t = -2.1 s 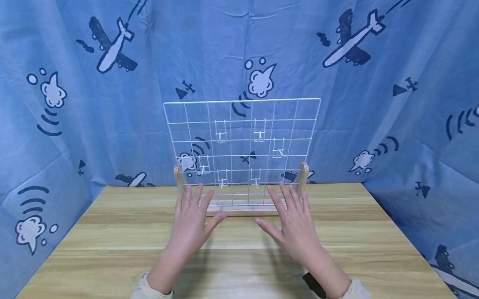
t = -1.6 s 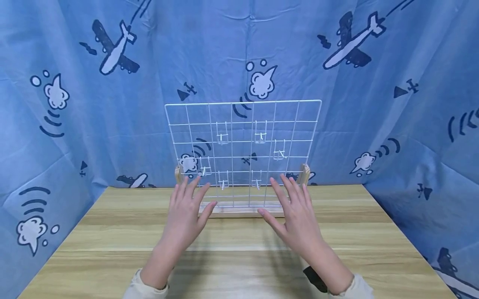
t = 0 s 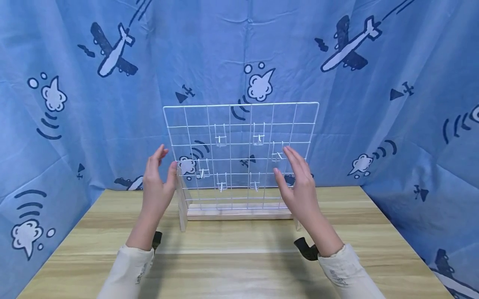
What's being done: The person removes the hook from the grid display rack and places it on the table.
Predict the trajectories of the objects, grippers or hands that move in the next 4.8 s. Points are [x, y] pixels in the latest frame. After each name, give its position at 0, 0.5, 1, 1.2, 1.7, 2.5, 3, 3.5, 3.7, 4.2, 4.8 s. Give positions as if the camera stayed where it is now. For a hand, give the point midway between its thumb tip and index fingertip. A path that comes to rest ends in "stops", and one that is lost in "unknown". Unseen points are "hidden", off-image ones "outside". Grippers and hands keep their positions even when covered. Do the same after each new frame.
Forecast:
white wire hook: [278, 154] [278, 154] [278, 154] [278, 154] [278, 154] [277, 153] [279, 150] [282, 149] [283, 150] [289, 156] [288, 165]
left hand: [179, 155] [176, 158] [181, 163] [182, 165] [185, 167] stops
right hand: [287, 159] [286, 158] [286, 158] [287, 158] [286, 157] [286, 155] [288, 153] [292, 152] [294, 154] [299, 159] [299, 170]

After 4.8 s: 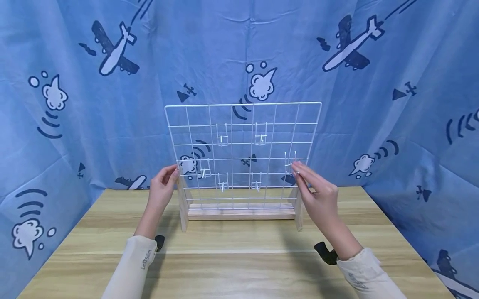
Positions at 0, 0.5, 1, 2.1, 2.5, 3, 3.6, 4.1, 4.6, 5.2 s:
white wire hook: [290, 165] [293, 174] [289, 185] [282, 205] [279, 210] [279, 216] [278, 224] stops
right hand: [301, 170] [304, 180] [299, 195] [293, 216] [291, 219] [292, 224] [293, 230] [291, 230] [289, 234] [288, 237]

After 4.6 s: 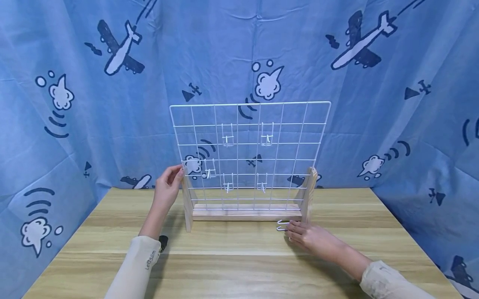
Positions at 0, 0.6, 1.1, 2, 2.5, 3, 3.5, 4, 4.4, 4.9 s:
right hand: [296, 236] [294, 239] [295, 242] [293, 244] [291, 238] [290, 219] [284, 202] [276, 194] [271, 190] [269, 187]

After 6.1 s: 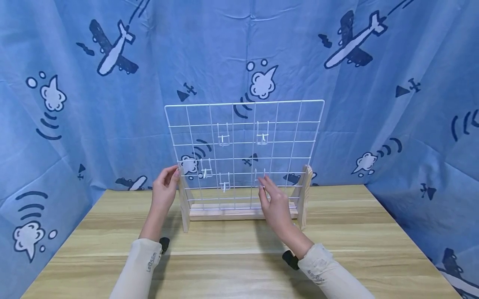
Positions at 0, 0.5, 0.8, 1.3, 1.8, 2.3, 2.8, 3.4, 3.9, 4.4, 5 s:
white wire hook: [260, 180] [262, 181] [263, 183] [260, 191] [260, 199] [259, 208] [259, 215] [261, 222] [260, 224] stops
right hand: [267, 182] [268, 182] [270, 185] [270, 196] [271, 205] [270, 215] [269, 220] [271, 226] [272, 226] [270, 229] [268, 236]

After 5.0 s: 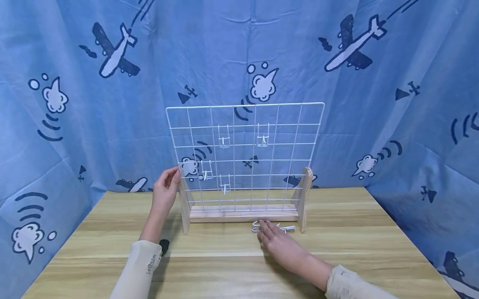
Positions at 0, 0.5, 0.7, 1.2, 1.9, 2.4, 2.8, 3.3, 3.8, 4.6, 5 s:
right hand: [268, 238] [269, 241] [269, 241] [270, 241] [267, 223] [269, 191] [273, 172] [274, 152] [272, 141] [269, 138] [269, 137]

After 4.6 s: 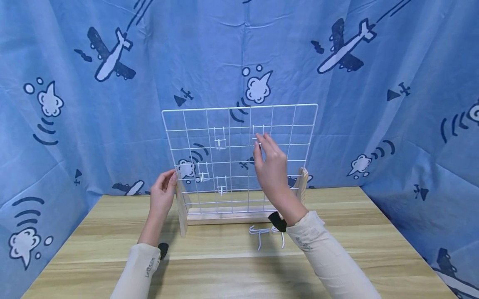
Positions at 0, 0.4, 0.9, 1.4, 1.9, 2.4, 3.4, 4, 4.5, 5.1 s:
white wire hook: [258, 139] [259, 137] [260, 134] [259, 134] [258, 143] [259, 157] [249, 181] [242, 193] [238, 199] [233, 207]
right hand: [264, 139] [264, 138] [264, 135] [264, 136] [265, 146] [266, 160] [256, 187] [250, 198] [247, 205] [243, 214]

